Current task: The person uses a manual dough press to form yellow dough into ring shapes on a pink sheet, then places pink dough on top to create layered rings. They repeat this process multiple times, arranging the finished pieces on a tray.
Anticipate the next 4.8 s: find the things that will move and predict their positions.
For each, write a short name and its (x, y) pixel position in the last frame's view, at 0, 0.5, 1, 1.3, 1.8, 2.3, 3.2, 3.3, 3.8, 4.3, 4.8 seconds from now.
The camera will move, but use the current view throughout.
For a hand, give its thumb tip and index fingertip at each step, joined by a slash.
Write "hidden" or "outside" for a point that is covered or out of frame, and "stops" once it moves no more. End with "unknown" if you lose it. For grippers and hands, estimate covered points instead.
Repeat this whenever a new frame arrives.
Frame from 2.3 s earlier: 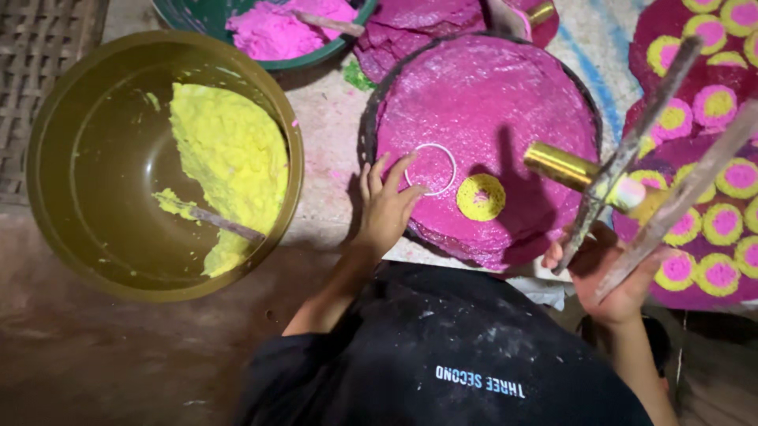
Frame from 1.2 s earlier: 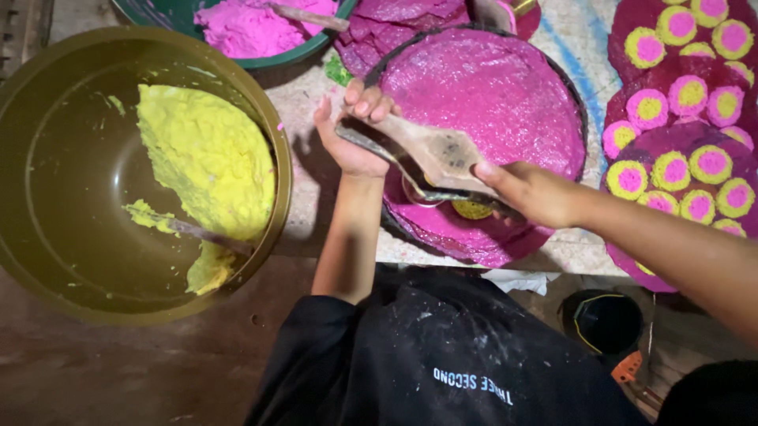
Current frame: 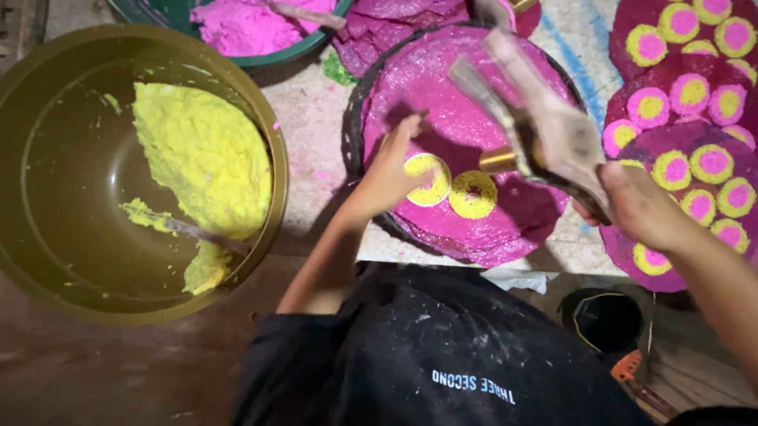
wooden dough press with brass barrel: (547, 140) (571, 184) (595, 193) (576, 189) (444, 162) (431, 154) (536, 124) (567, 132) (632, 190) (657, 184) (657, 179)
white ring mold: (425, 180) (421, 133) (418, 153) (418, 169) (415, 172) (413, 174) (413, 174) (418, 171) (411, 175) (414, 174) (408, 169)
left hand: (434, 173)/(427, 120) (420, 164)/(403, 102) (392, 185)/(401, 160) (406, 200)/(414, 190) (324, 87)/(369, 99) (336, 101)/(357, 114) (433, 146)/(433, 120) (432, 179)/(430, 143) (434, 170)/(431, 165) (414, 161)/(415, 156) (412, 203)/(407, 133)
right hand: (606, 164)/(579, 202) (631, 227)/(551, 223) (643, 241)/(561, 230) (623, 235)/(544, 229) (496, 162)/(494, 200) (474, 156)/(491, 179) (583, 151)/(567, 187) (614, 174)/(571, 199) (653, 243)/(593, 242) (675, 239)/(610, 238) (679, 232)/(615, 232)

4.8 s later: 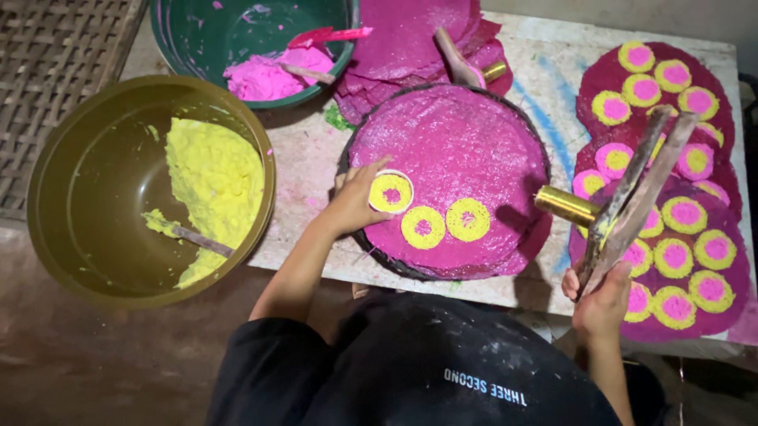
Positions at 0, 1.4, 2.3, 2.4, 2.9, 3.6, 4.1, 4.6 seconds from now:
wooden dough press with brass barrel: (616, 215) (257, 322) outside outside (103, 241) outside (37, 204) (77, 224)
white ring mold: (390, 192) (408, 147) stops
wooden spatula for yellow dough: (199, 239) (199, 239) (188, 191) (197, 196) (165, 214) (140, 190) (161, 205) (172, 187)
left hand: (390, 222)/(388, 159) (223, 343)/(237, 323) (4, 282)/outside outside (116, 256)/(88, 223) (39, 223)/outside (81, 219)/(21, 189) (106, 232)/(50, 197)
right hand: (634, 267)/(581, 265) (340, 375)/(357, 327) (179, 194)/(200, 188) (182, 191)/(203, 195) (154, 239)/(105, 228) (180, 213)/(143, 187) (168, 223)/(156, 203) (140, 214)/(142, 210)

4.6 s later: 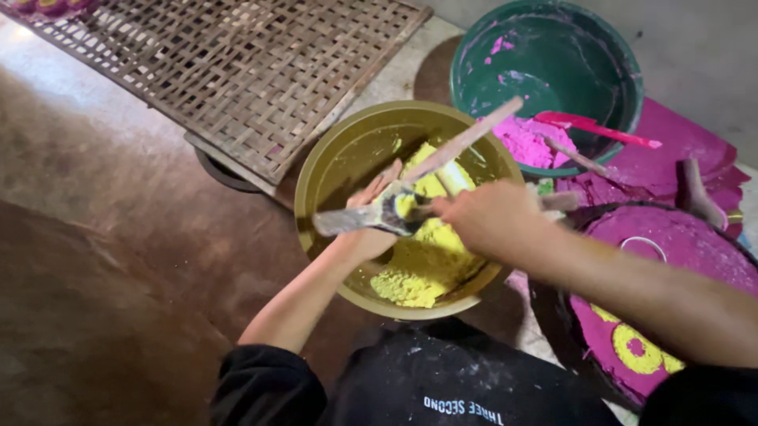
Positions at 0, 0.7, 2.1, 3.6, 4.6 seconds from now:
wooden dough press with brass barrel: (400, 199) (356, 189) (372, 188) (728, 386) outside
wooden spatula for yellow dough: (486, 206) (498, 228) (487, 213) (501, 238) (501, 238)
round tray lined with pink sheet: (663, 302) (663, 302) (663, 302) (663, 302) (665, 278)
left hand: (410, 214)/(402, 172) (372, 205)/(362, 176) (358, 192)/(354, 163) outside/(724, 406) (582, 294)/(577, 246)
right hand: (468, 220)/(456, 213) (498, 247)/(483, 230) (456, 223)/(441, 206) outside outside/(751, 387)

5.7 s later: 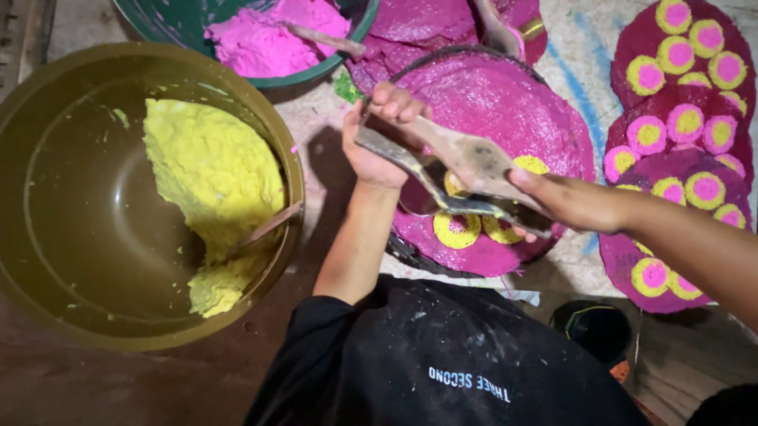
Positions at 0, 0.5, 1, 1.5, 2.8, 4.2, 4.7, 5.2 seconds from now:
wooden dough press with brass barrel: (464, 172) (445, 166) (426, 157) (544, 129) (407, 111) (580, 137) (644, 188) (544, 375)
white ring mold: (415, 195) (415, 195) (415, 195) (415, 195) (415, 195) (418, 140) (469, 165) (450, 177)
left hand: (355, 101)/(377, 102) (354, 115)/(368, 116) (332, 97)/(351, 100) (435, 173)/(420, 114) (293, 45)/(323, 63) (430, 168)/(405, 97) (494, 193)/(488, 102) (517, 374)/(521, 367)
right hand: (514, 172)/(514, 228) (488, 177)/(508, 216) (467, 173)/(477, 210) (596, 157)/(571, 193) (448, 112)/(465, 154) (621, 181)/(569, 200) (640, 247)/(606, 252) (636, 413)/(614, 331)

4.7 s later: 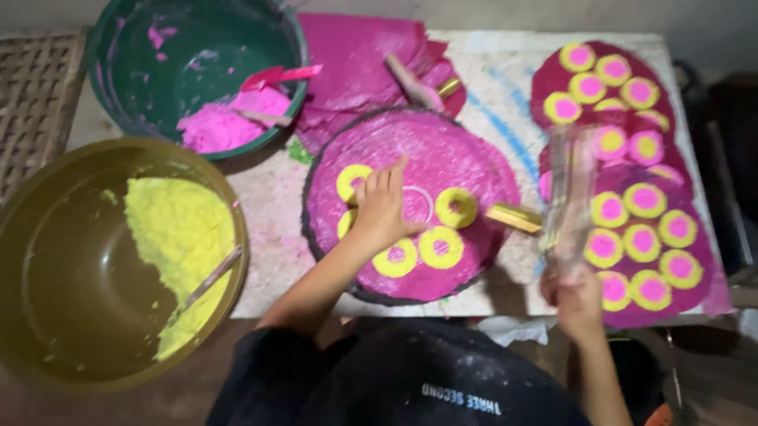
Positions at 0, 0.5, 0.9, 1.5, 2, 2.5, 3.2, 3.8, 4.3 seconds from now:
wooden dough press with brass barrel: (564, 215) (444, 381) outside outside outside outside (44, 326) (58, 325) (42, 325)
white ring mold: (411, 207) (397, 222) stops
wooden spatula for yellow dough: (210, 282) (210, 282) (210, 282) (210, 282) (214, 229) (238, 281) (212, 199) (192, 247) (215, 246)
left hand: (432, 229)/(412, 154) (430, 386)/(438, 381) (271, 404)/(282, 390) (14, 388)/outside (5, 383)/outside outside (66, 342)/(16, 308) (79, 337)/(50, 316) (62, 337)/(25, 312)
right hand: (565, 269)/(547, 278) (505, 404)/(490, 334) outside/(399, 386) (147, 302)/(130, 279) (147, 265)/(137, 256) (201, 309)/(172, 310) (110, 270)/(113, 262) (60, 337)/(42, 326) (79, 328)/(64, 317)

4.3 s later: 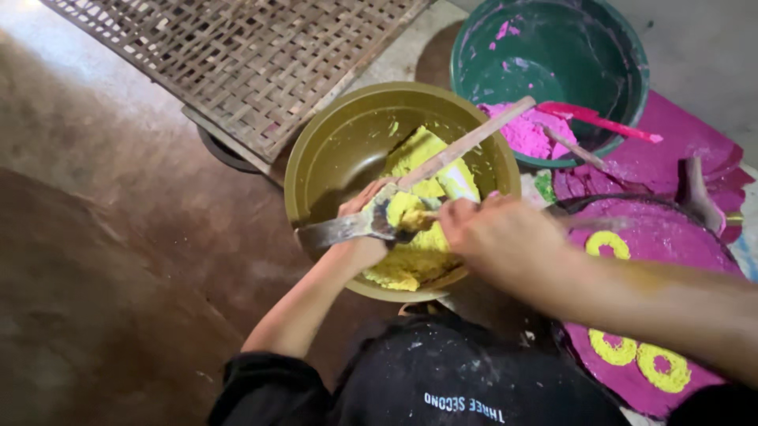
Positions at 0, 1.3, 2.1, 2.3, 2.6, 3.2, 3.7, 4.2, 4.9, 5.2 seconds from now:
wooden dough press with brass barrel: (397, 204) (351, 163) (547, 231) (615, 297) (623, 382) outside (743, 342) (736, 302) (720, 275) (700, 266)
wooden spatula for yellow dough: (497, 219) (454, 208) (435, 231) stops
left hand: (398, 219)/(397, 187) (371, 174)/(360, 148) (489, 285)/(514, 261) (563, 323)/(582, 282) (614, 390)/(614, 364) (663, 312)/(684, 301) (702, 247)/(746, 248) (665, 203)/(688, 208) (647, 192)/(666, 199) (637, 178)/(654, 188)
right hand: (476, 233)/(465, 216) (463, 231)/(448, 202) (693, 218)/(595, 156) outside outside/(703, 416) outside outside/(721, 400) outside/(751, 378) outside/(752, 358) (738, 304)/(711, 331)

